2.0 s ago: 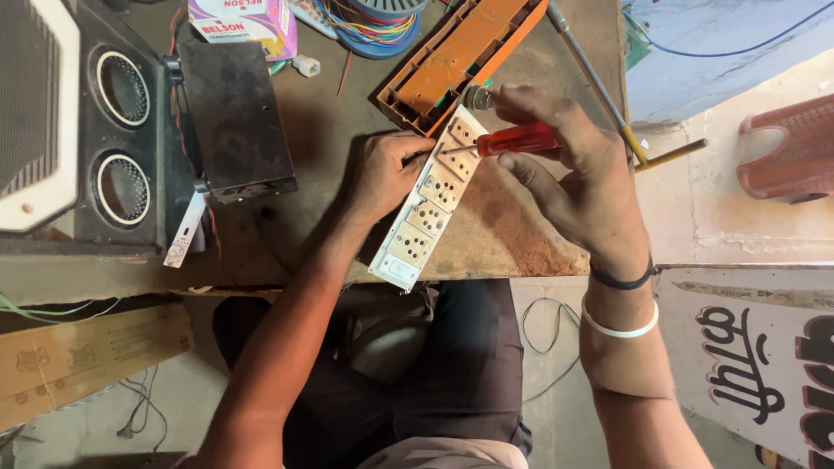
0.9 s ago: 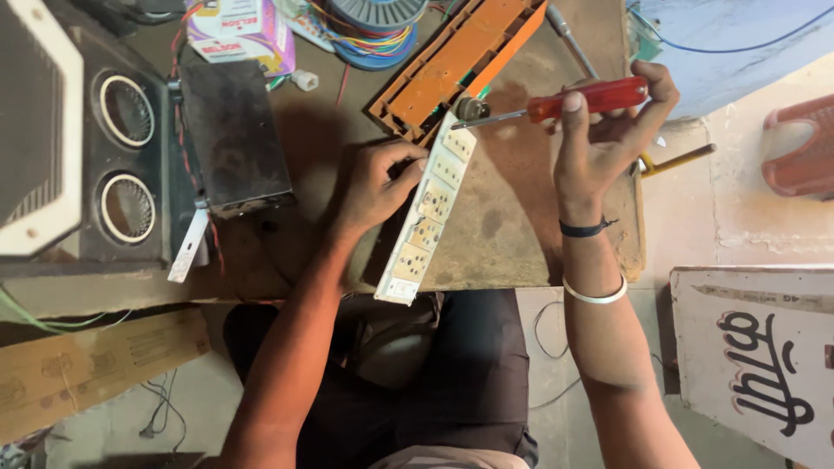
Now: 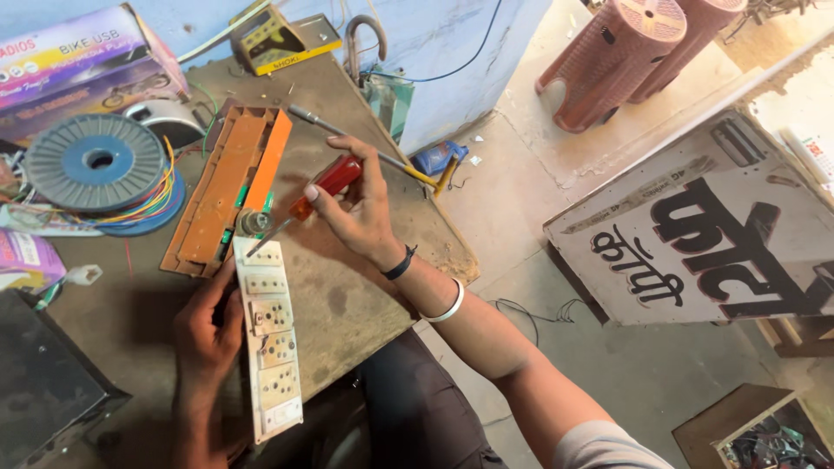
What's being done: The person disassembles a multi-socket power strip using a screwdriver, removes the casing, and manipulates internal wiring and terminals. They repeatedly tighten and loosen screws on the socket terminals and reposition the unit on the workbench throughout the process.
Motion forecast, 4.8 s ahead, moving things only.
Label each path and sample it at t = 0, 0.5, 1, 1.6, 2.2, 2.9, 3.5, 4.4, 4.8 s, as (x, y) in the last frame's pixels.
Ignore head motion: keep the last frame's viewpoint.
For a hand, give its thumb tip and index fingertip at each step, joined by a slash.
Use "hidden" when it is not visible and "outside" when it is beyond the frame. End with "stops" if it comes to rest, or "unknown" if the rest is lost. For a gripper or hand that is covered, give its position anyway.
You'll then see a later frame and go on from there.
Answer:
red-handled screwdriver: (317, 197) (308, 194) (310, 193) (328, 187) (321, 197) (318, 186) (320, 183) (272, 202) (280, 215)
white multi-socket panel: (270, 336) (267, 333) (265, 336) (271, 323) (275, 324) (277, 310) (278, 307) (273, 312) (259, 317)
left hand: (241, 289)/(232, 253) (246, 291)/(238, 234) (243, 292)/(234, 233) (253, 275)/(238, 215) (250, 295)/(228, 227) (253, 267)/(243, 227) (234, 256)/(231, 223) (223, 253)/(213, 238) (224, 253)/(215, 240)
right hand: (312, 189)/(334, 144) (312, 194)/(319, 161) (306, 199)/(322, 176) (329, 177)/(330, 159) (327, 202)/(330, 182) (317, 184)/(317, 161) (312, 183)/(354, 105) (270, 215)/(275, 137) (254, 223)/(293, 178)

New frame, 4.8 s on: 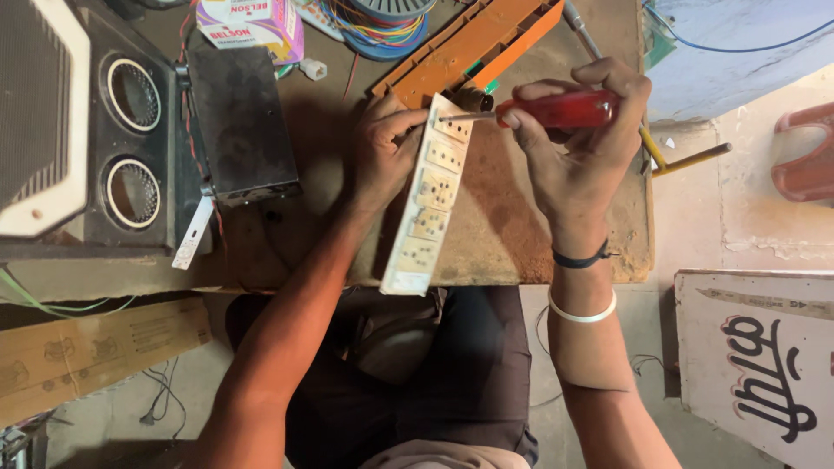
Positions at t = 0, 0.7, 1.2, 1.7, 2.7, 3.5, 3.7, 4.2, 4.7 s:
red-handled screwdriver: (537, 112) (529, 141) (529, 133) (541, 146) (570, 182) (552, 172) (549, 171) (555, 169) (547, 179)
white multi-socket panel: (430, 195) (412, 193) (415, 195) stops
right hand: (506, 106)/(580, 80) (533, 157)/(559, 131) (538, 155)/(563, 128) (559, 164)/(570, 138) (579, 198)/(602, 179) (567, 193)/(579, 174) (567, 191)/(576, 172) (582, 170)/(591, 168) (482, 203)/(499, 190)

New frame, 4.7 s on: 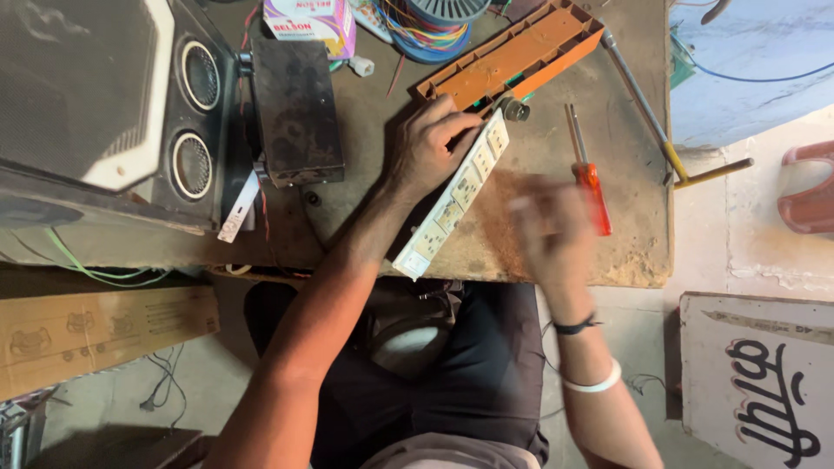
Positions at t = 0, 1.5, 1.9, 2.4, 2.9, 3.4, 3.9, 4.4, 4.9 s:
red-handled screwdriver: (586, 177) (586, 177) (586, 177) (586, 177) (586, 177) (586, 177) (656, 215) (509, 247) (506, 278)
white multi-socket panel: (453, 194) (488, 210) (496, 222) (469, 212) (468, 191) (468, 202) (462, 202) stops
left hand: (492, 122)/(488, 110) (341, 335)/(305, 306) (445, 285)/(429, 250) (422, 241)/(419, 214) (424, 176)/(425, 168) (437, 193)/(428, 190) (438, 186)/(428, 186) (444, 227)/(439, 217) (512, 316)/(509, 305)
right hand: (516, 202)/(533, 190) (482, 227)/(493, 229) (503, 244)/(518, 228) (502, 232)/(511, 223) (479, 218)/(486, 192) (579, 217)/(602, 201) (727, 219)/(733, 201) (556, 221)/(555, 204) (541, 259)/(546, 236)

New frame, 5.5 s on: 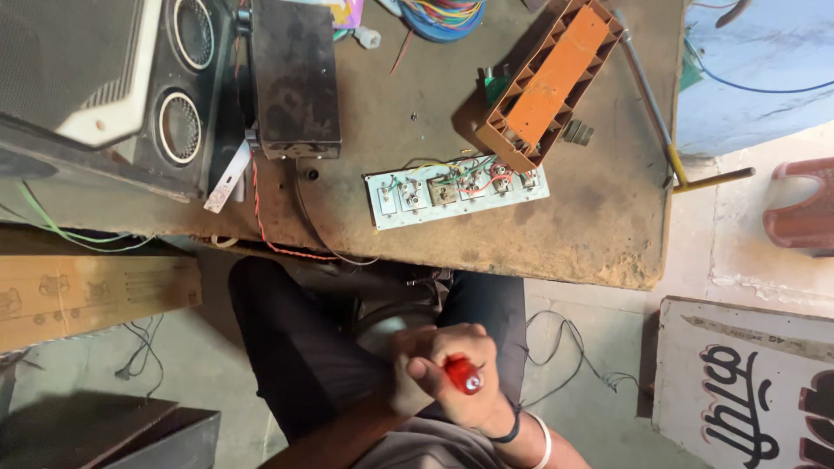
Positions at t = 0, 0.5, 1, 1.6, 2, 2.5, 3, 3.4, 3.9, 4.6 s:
red-handled screwdriver: (463, 375) (520, 360) (461, 284) (455, 289) (454, 295) (635, 274) (732, 217) (681, 177) (633, 169) (639, 175)
left hand: (452, 345)/(462, 348) (376, 309)/(392, 328) (368, 263)/(392, 264) (399, 271)/(436, 268) (433, 286)/(468, 294) (468, 250)/(466, 203) (374, 186)/(374, 170) (391, 189)/(384, 171) (383, 200)/(382, 185) (401, 190)/(391, 178)
right hand: (409, 372)/(444, 374) (581, 341)/(507, 330) (497, 292)/(501, 284) (478, 302)/(491, 290) (492, 283)/(483, 277) (674, 283)/(655, 263) (687, 213)/(722, 217) (646, 170)/(658, 170) (621, 163)/(607, 173) (627, 169)/(610, 177)

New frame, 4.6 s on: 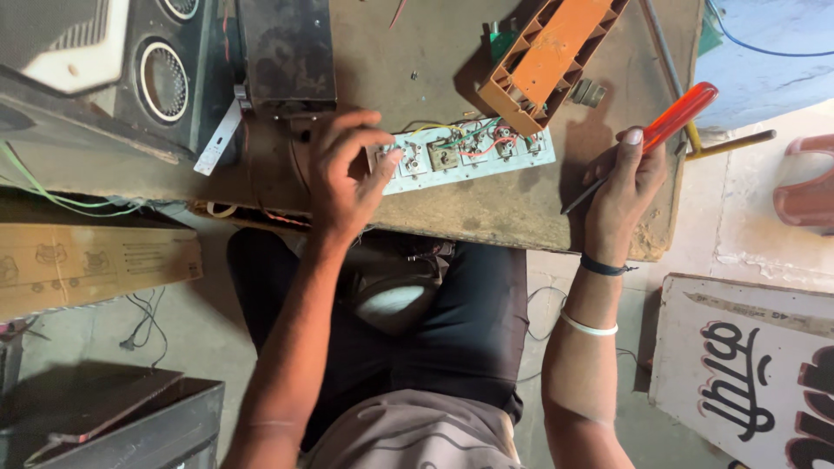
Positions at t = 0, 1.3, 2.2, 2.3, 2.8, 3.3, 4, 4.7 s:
red-handled screwdriver: (652, 137) (651, 136) (652, 133) (651, 132) (651, 131) (638, 137) (651, 163) (602, 141)
left hand: (399, 152)/(389, 139) (448, 188)/(440, 183) (444, 213)/(434, 219) (441, 216)/(433, 232) (447, 236)/(440, 233) (465, 132)/(459, 108) (495, 184)/(483, 107) (494, 187)/(485, 107)
right hand: (638, 131)/(619, 141) (635, 134)/(615, 145) (633, 132)/(614, 142) (633, 132)/(613, 141) (631, 131)/(612, 139) (624, 150)/(617, 126) (624, 173)/(627, 152) (572, 149)/(593, 128)

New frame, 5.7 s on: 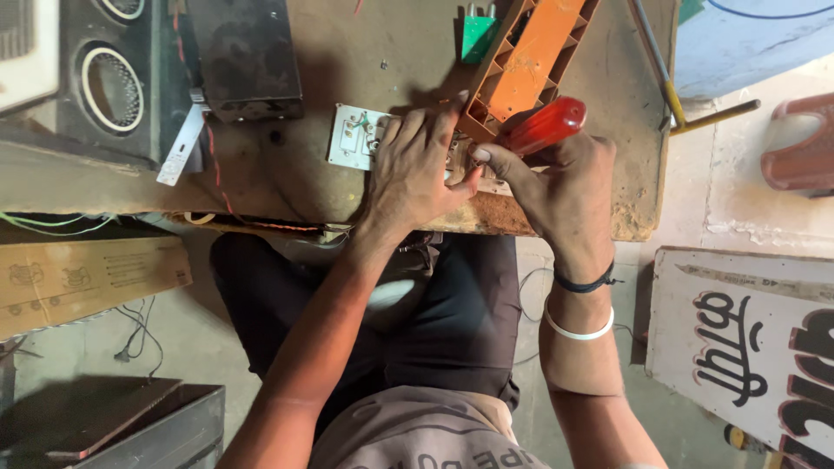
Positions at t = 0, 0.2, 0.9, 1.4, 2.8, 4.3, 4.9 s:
red-handled screwdriver: (532, 133) (543, 123) (555, 135) (580, 127) (540, 110) (613, 151) (588, 152)
white multi-socket panel: (425, 150) (428, 148) (425, 150) (426, 150) (430, 150) (412, 153) (470, 111)
orange power strip casing: (529, 60) (529, 60) (529, 60) (529, 60) (529, 60) (529, 60) outside
left hand: (475, 172)/(456, 90) (477, 170)/(455, 90) (476, 174)/(455, 90) (476, 171)/(454, 82) (478, 170)/(456, 79) (486, 193)/(491, 181) (463, 56)/(475, 40)
right hand: (482, 150)/(506, 140) (489, 144)/(515, 120) (499, 145)/(525, 118) (528, 139)/(556, 87) (497, 126)/(508, 91) (618, 150)/(584, 143) (604, 144)/(570, 142)

